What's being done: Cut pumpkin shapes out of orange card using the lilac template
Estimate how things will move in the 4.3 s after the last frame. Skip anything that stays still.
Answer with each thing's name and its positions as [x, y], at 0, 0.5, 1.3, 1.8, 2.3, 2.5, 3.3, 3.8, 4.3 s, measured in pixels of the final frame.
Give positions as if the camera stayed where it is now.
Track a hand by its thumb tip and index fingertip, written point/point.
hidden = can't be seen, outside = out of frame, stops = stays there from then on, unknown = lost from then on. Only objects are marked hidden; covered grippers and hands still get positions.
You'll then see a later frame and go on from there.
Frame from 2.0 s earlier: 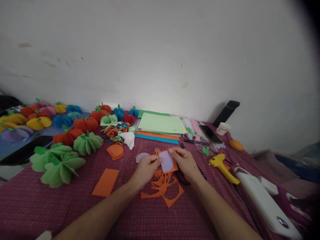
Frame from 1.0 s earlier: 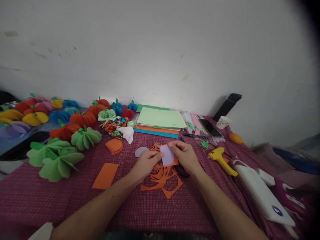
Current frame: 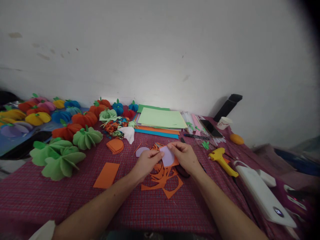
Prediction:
lilac paper template: [167, 156] [164, 152] [163, 160] [162, 156] [157, 146] [158, 146] [159, 151] [157, 154] [142, 139]
orange card piece: [171, 159] [165, 149] [163, 155] [163, 152] [157, 143] [158, 144] [159, 148] [157, 150] [141, 136]
black-handled scissors: [181, 169] [181, 169] [181, 169] [181, 169] [181, 169] [181, 169] hidden hidden [172, 156]
left hand: [164, 153]/[163, 162] [162, 149]/[159, 160] [163, 155]/[162, 159] [161, 156]/[161, 155] [155, 145]/[156, 145] [157, 146]/[157, 148] [162, 151]/[163, 153] [162, 153]/[164, 153] [146, 137]/[145, 137]
right hand: [169, 146]/[166, 149] [167, 147]/[165, 149] [165, 158]/[165, 162] [165, 154]/[165, 157] [163, 157]/[162, 158] [164, 153]/[163, 157] [163, 156]/[164, 159] [161, 157]/[165, 163] [176, 159]/[174, 151]

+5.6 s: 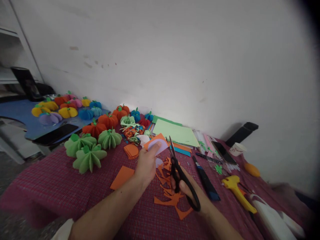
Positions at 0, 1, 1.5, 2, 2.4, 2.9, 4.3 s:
lilac paper template: [158, 146] [161, 148] [161, 148] [161, 147] [162, 150] [165, 152] [167, 154]
orange card piece: [157, 143] [159, 144] [159, 144] [159, 144] [161, 146] [162, 148] [165, 150]
black-handled scissors: [178, 172] [178, 172] [179, 172] [180, 171] [183, 171] [184, 172] [189, 173]
left hand: [161, 143]/[161, 143] [164, 145]/[162, 145] [163, 145]/[162, 145] [163, 145]/[163, 145] [166, 147]/[166, 147] [168, 149]/[168, 149] [171, 151]/[171, 152]
right hand: [180, 182]/[171, 167] [177, 181]/[171, 169] [177, 181]/[173, 179] [179, 180]/[175, 176] [184, 181]/[174, 167] [184, 182]/[176, 170] [193, 185]/[191, 188]

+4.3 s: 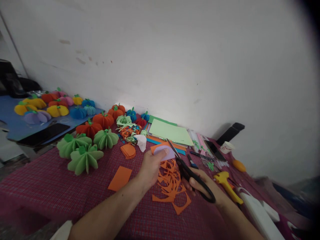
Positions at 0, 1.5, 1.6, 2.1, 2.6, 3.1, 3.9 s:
lilac paper template: [166, 153] [171, 158] [172, 160] [173, 163] [173, 164] [174, 165] [175, 168]
orange card piece: [163, 149] [168, 156] [169, 157] [171, 159] [171, 160] [172, 161] [174, 164]
black-handled scissors: [186, 170] [196, 175] [197, 176] [196, 177] [198, 177] [200, 178] [201, 180]
left hand: [169, 150]/[169, 151] [175, 157]/[175, 157] [175, 159]/[176, 161] [177, 162]/[177, 163] [177, 163]/[177, 164] [179, 165]/[178, 165] [180, 169]/[181, 168]
right hand: [190, 181]/[187, 184] [202, 187]/[191, 180] [204, 189]/[191, 180] [204, 188]/[190, 179] [204, 189]/[201, 191] [207, 191]/[200, 190] [210, 193]/[195, 186]

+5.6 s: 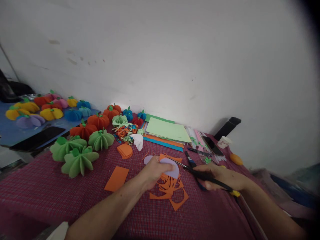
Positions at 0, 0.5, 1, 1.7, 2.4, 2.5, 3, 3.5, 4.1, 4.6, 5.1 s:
lilac paper template: [170, 167] [170, 169] [172, 174] [172, 178] [167, 160] [167, 160] [160, 156] [161, 158] [162, 159] stops
orange card piece: [170, 164] [169, 165] [170, 170] [171, 173] [168, 156] [167, 157] [162, 153] [163, 155] [162, 157] stops
black-handled scissors: [199, 175] [214, 160] [180, 159] [178, 164] [182, 150] [182, 150] [194, 187] [185, 182] [178, 178] [177, 177] [180, 179]
left hand: [175, 169]/[175, 168] [175, 170]/[175, 170] [176, 177]/[173, 177] [173, 180]/[172, 176] [172, 156]/[172, 155] [172, 156]/[171, 156] [165, 151]/[163, 150] [167, 152]/[165, 153] [168, 154]/[165, 155] [167, 153]/[166, 154] [169, 155]/[167, 156]
right hand: [205, 187]/[192, 179] [207, 172]/[203, 162] [177, 174]/[175, 157] [175, 175]/[172, 162] [171, 161]/[177, 149] [170, 159]/[175, 148] [200, 201]/[191, 198] [184, 192]/[178, 192] [174, 184]/[170, 181] [174, 183]/[172, 186] [178, 185]/[180, 193]

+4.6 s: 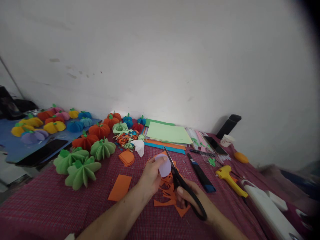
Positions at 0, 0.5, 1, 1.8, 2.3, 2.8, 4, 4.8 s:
lilac paper template: [163, 165] [164, 165] [166, 168] [169, 171] [169, 173] [170, 174] [172, 177] [175, 176]
orange card piece: [163, 162] [164, 163] [166, 167] [169, 170] [169, 172] [170, 174] [172, 177] [175, 175]
black-handled scissors: [180, 182] [183, 184] [189, 185] [192, 184] [193, 184] [195, 185] [185, 163] [190, 162]
left hand: [168, 158]/[167, 159] [169, 159]/[167, 161] [172, 163]/[170, 163] [176, 166]/[174, 168] [176, 168]/[173, 170] [177, 172]/[176, 172] [181, 175]/[176, 176] [183, 173]/[179, 173]
right hand: [177, 188]/[175, 191] [181, 190]/[184, 198] [190, 195]/[188, 197] [193, 194]/[192, 198] [196, 196]/[196, 199] [199, 196]/[191, 196] [179, 176]/[180, 163] [182, 173]/[182, 161]

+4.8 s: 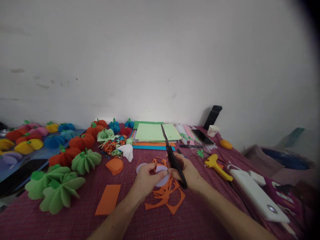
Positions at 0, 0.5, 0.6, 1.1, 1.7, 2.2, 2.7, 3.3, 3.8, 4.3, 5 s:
lilac paper template: [161, 176] [160, 174] [159, 174] [159, 177] [159, 178] [160, 179] [159, 181] [159, 182] [159, 183] [159, 182] [152, 167]
orange card piece: [161, 175] [160, 174] [159, 173] [159, 177] [159, 177] [160, 179] [159, 180] [159, 181] [159, 182] [159, 181] [152, 167]
black-handled scissors: [174, 159] [172, 159] [175, 162] [185, 182] [183, 180] [185, 180] [186, 177] [186, 176] [186, 176] [186, 176] [176, 174]
left hand: [168, 171]/[166, 172] [163, 167]/[162, 171] [162, 167]/[161, 171] [163, 169]/[158, 174] [163, 170]/[159, 173] [164, 172]/[160, 174] [164, 172]/[161, 173] [165, 172]/[163, 173] [165, 173]/[162, 174] [165, 173]/[163, 174] [154, 159]/[153, 160]
right hand: [166, 172]/[167, 160] [167, 172]/[167, 159] [175, 175]/[170, 166] [194, 196]/[180, 190] [190, 192]/[183, 193] [191, 191]/[178, 186] [190, 191]/[174, 179] [190, 190]/[177, 181] [191, 191]/[178, 182] [190, 190]/[181, 183] [182, 179]/[179, 173]

